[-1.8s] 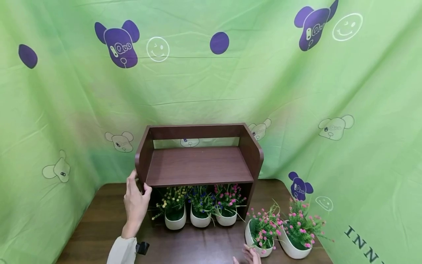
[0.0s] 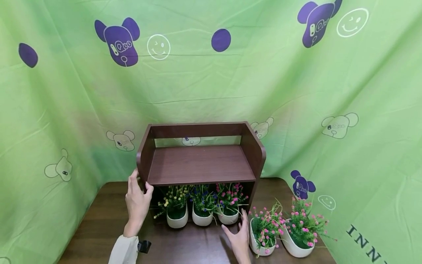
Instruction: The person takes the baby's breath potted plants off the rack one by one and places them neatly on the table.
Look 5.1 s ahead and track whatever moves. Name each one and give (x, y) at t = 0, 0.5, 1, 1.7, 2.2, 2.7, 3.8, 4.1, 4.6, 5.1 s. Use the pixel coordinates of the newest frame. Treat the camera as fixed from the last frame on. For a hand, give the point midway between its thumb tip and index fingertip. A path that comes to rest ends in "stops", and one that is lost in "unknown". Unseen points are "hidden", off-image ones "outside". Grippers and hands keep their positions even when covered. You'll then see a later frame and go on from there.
pink baby's breath in white pot: (229, 205) (229, 205) (230, 205) (227, 202) (227, 202) (228, 203) (233, 211) (233, 215) (232, 223) (231, 230)
right hand: (244, 217) (242, 213) (242, 211) (239, 209) (237, 207) (238, 209) (245, 220) (246, 225) (245, 235) (243, 241)

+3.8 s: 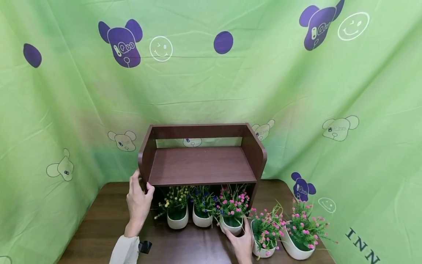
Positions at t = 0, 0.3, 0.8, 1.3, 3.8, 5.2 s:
pink baby's breath in white pot: (233, 212) (233, 217) (232, 224) (231, 231) hidden (227, 237)
right hand: (245, 221) (246, 227) (245, 236) (243, 242) unknown

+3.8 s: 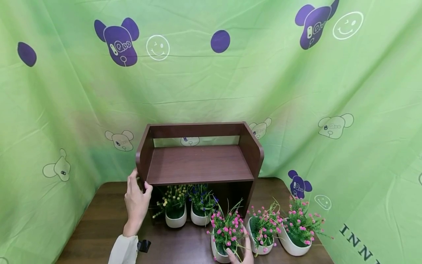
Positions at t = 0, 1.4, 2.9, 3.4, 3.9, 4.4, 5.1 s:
left hand: (152, 176) (152, 176) (153, 176) (154, 183) (160, 201) (183, 214) (202, 219)

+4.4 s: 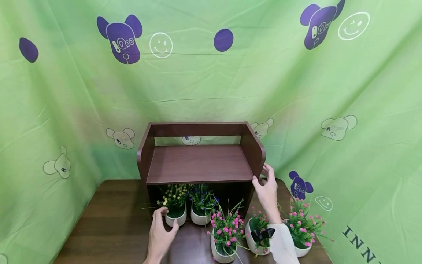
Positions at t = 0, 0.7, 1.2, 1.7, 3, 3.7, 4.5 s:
blue baby's breath in white pot: (201, 205) (201, 205) (201, 205) (201, 205) (202, 203) (200, 207) (193, 220)
left hand: (183, 214) (202, 219) (208, 217) (211, 212) (212, 211) (211, 212) (203, 226)

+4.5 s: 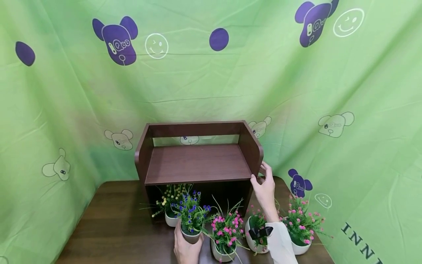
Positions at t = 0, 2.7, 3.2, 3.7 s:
blue baby's breath in white pot: (192, 219) hidden hidden (175, 247)

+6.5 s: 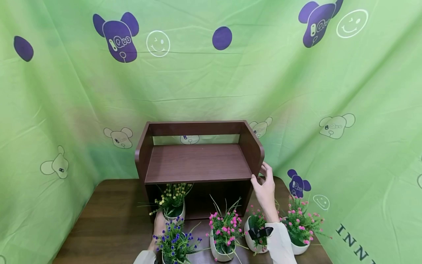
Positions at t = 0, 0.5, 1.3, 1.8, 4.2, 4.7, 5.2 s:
yellow baby's breath in white pot: hidden hidden (160, 216) (150, 224) hidden hidden (128, 243)

